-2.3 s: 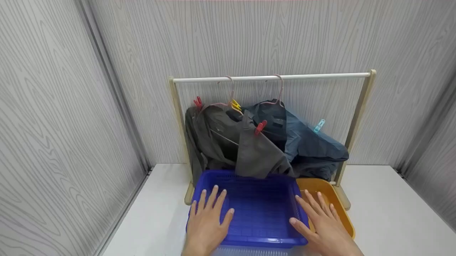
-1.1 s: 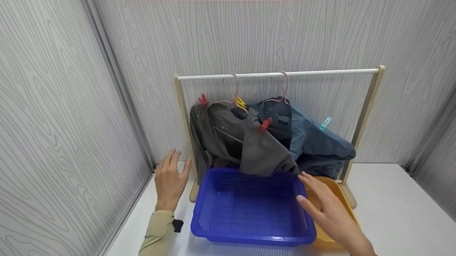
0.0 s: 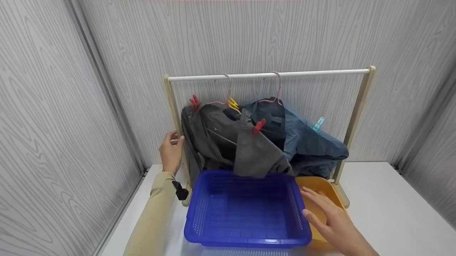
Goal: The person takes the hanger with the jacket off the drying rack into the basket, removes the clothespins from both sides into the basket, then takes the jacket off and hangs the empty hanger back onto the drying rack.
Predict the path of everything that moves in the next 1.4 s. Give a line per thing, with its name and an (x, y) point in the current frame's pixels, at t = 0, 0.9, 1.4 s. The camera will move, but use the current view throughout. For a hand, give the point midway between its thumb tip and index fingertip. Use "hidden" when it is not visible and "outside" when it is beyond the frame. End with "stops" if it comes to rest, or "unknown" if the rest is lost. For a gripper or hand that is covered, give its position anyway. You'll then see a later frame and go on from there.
right hand: (297, 197) (289, 180) (277, 153)

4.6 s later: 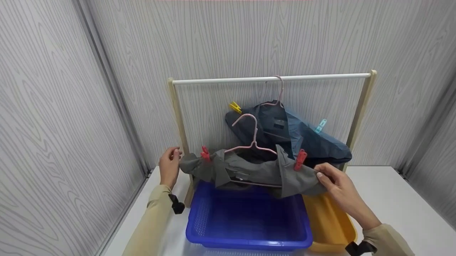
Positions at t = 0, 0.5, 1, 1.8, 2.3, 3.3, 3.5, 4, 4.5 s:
gray jacket: (251, 174) (252, 175) (253, 178) (251, 185) (251, 186) (249, 188) stops
pink wire hanger: (254, 146) (255, 148) (254, 153) (251, 168) (251, 169) (249, 171) stops
red clothespin: (300, 159) (301, 163) (298, 168) (296, 178) (296, 179) (294, 183) (294, 183) (295, 188) (298, 187)
red clothespin: (206, 154) (207, 155) (207, 162) (205, 179) (206, 180) (203, 184) stops
left hand: (177, 146) (187, 154) (195, 167) (197, 182) (196, 184) (193, 187) stops
right hand: (312, 170) (312, 173) (309, 176) (309, 184) (310, 186) (302, 186) (297, 179) (294, 181) (298, 184)

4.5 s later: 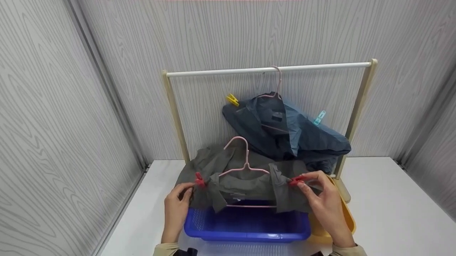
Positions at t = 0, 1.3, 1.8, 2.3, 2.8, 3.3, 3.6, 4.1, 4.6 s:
red clothespin: (296, 181) (334, 179) (337, 187) (322, 209) stops
right hand: (296, 177) (333, 171) (332, 178) (330, 177) (320, 177) (283, 189) (253, 186) (211, 191) (197, 178)

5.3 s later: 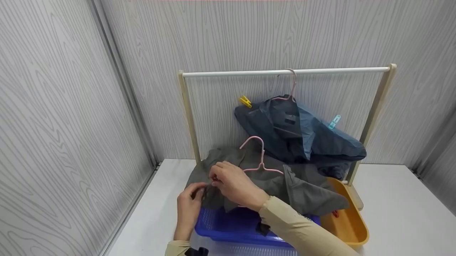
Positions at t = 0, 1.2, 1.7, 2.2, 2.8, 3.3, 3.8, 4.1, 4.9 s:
red clothespin: (214, 178) (242, 181) (293, 188) (330, 201) (344, 201) (348, 202) (351, 202) (350, 203) (345, 238)
right hand: (209, 177) (238, 177) (292, 183) (328, 192) (340, 193) (342, 194) (346, 196) (344, 197) (320, 184)

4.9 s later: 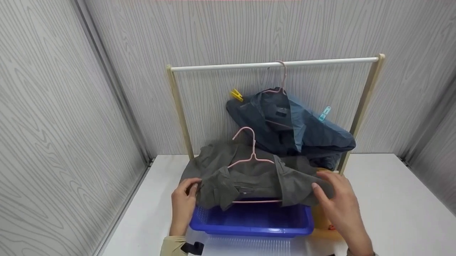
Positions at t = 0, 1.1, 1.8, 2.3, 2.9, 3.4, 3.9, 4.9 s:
pink wire hanger: (253, 158) (251, 164) (249, 170) (252, 171) (254, 173) (245, 168) (243, 167) (244, 158)
left hand: (197, 179) (207, 177) (216, 177) (219, 178) (219, 178) (211, 176) (211, 176) (194, 181)
right hand: (311, 175) (300, 177) (298, 180) (276, 178) (284, 179) (299, 175) (314, 175) (322, 173)

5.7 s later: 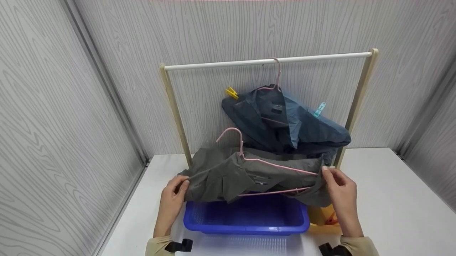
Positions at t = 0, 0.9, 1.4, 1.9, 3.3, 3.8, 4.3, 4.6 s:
pink wire hanger: (242, 156) (248, 157) (244, 157) (244, 158) (235, 148) (239, 148) (251, 151) (256, 154)
left hand: (188, 177) (189, 175) (187, 175) (186, 175) (184, 174) (188, 174) (196, 175) (198, 176)
right hand: (319, 165) (327, 166) (326, 166) (321, 170) (293, 180) (265, 198) (258, 211) (263, 204)

